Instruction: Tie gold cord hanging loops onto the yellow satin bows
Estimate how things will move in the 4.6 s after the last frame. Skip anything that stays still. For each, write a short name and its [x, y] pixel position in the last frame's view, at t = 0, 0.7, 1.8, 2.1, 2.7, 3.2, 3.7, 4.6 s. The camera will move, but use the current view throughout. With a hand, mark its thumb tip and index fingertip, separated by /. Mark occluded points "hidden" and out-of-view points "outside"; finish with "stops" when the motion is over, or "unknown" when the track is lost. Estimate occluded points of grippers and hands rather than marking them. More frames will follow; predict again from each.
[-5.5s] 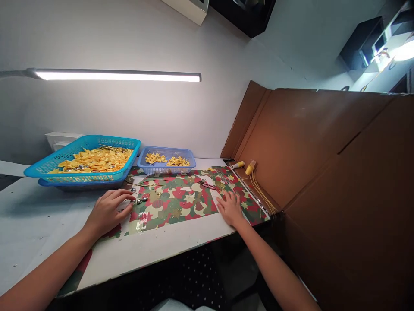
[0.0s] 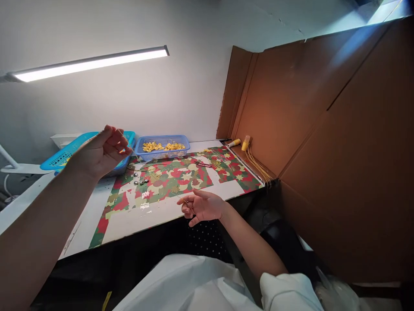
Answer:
gold cord strand: [157, 179] [160, 178] [138, 179] [170, 191] [147, 174] [165, 191] [173, 185] [171, 184]
left hand: [110, 123]/[111, 132] [124, 140]/[123, 149] unknown
right hand: [189, 187]/[179, 205] [186, 199]/[193, 205] [194, 180]/[195, 183] [213, 186]/[214, 190] [146, 174]/[146, 178] [174, 175]/[174, 178] [181, 166]/[181, 170] [178, 168]/[177, 171]

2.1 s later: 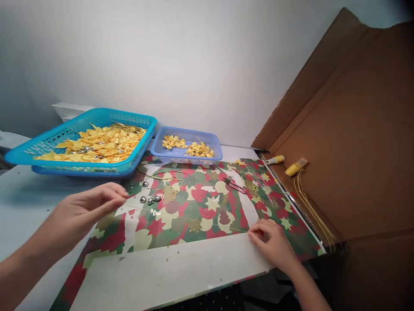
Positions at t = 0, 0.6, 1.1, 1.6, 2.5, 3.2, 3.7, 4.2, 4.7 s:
gold cord strand: [188, 216] [164, 210] [181, 217] [193, 211] [192, 211] [191, 212] stops
handful of yellow satin bows: [173, 142] [173, 142] [173, 142] [173, 142] [173, 142] [176, 145] [174, 151] [170, 158] [165, 169]
right hand: [250, 231]/[251, 237] [162, 211]/[161, 219] [196, 193]/[196, 199] [209, 184]/[208, 190] [204, 186]/[202, 190] stops

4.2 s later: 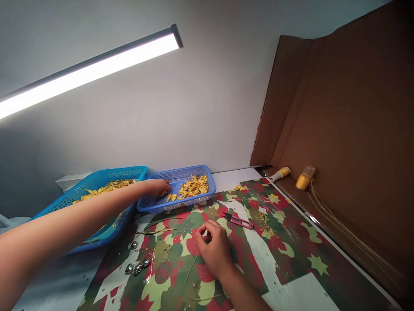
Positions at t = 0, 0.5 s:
handful of yellow satin bows: [161, 206] [150, 225]

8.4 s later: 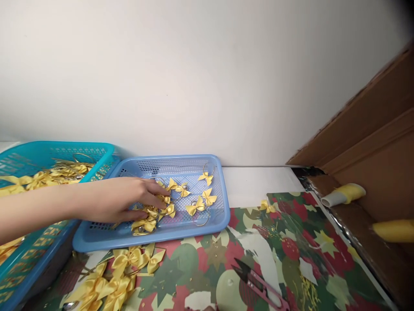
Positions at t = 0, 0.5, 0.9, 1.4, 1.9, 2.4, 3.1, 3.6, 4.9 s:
pile of yellow satin bows: [158, 210] [152, 201] stops
left hand: [145, 208]/[167, 211] [160, 170]/[164, 169] unknown

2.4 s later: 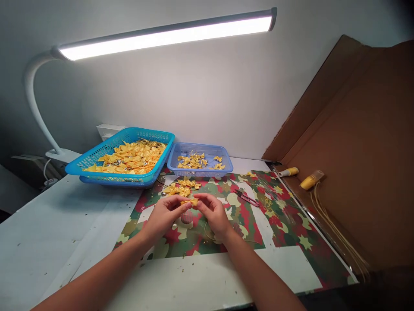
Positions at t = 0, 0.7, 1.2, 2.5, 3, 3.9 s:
right hand: [193, 203]/[193, 199] [197, 200]/[196, 199] [198, 199]/[196, 202] [212, 189]/[213, 195] [207, 195]/[208, 201] [194, 206]/[194, 210]

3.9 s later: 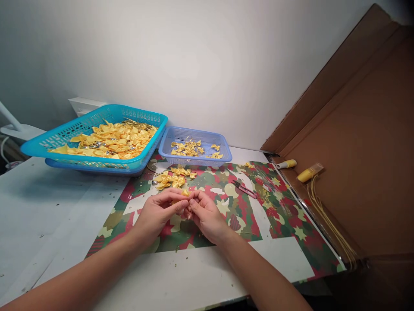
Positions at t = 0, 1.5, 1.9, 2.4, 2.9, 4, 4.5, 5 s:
gold cord strand: [195, 225] [183, 178] [187, 180] [185, 203] [184, 211] [196, 202] [191, 204] [193, 205]
single yellow satin bow: [186, 194] [126, 168] [126, 167] [184, 193] [186, 194] [190, 202] stops
left hand: [191, 201]/[188, 203] [133, 155]/[127, 159] [132, 160]/[130, 160] [184, 196]/[179, 197] [187, 200]/[183, 204] [189, 205]/[186, 199] [192, 205]/[182, 201] [193, 206]/[186, 203]
right hand: [190, 198]/[189, 201] [222, 185]/[228, 198] [236, 190]/[247, 196] [183, 203]/[181, 203] [188, 205]/[183, 208] [200, 196]/[199, 196] [196, 200]/[192, 204] [198, 199]/[194, 202]

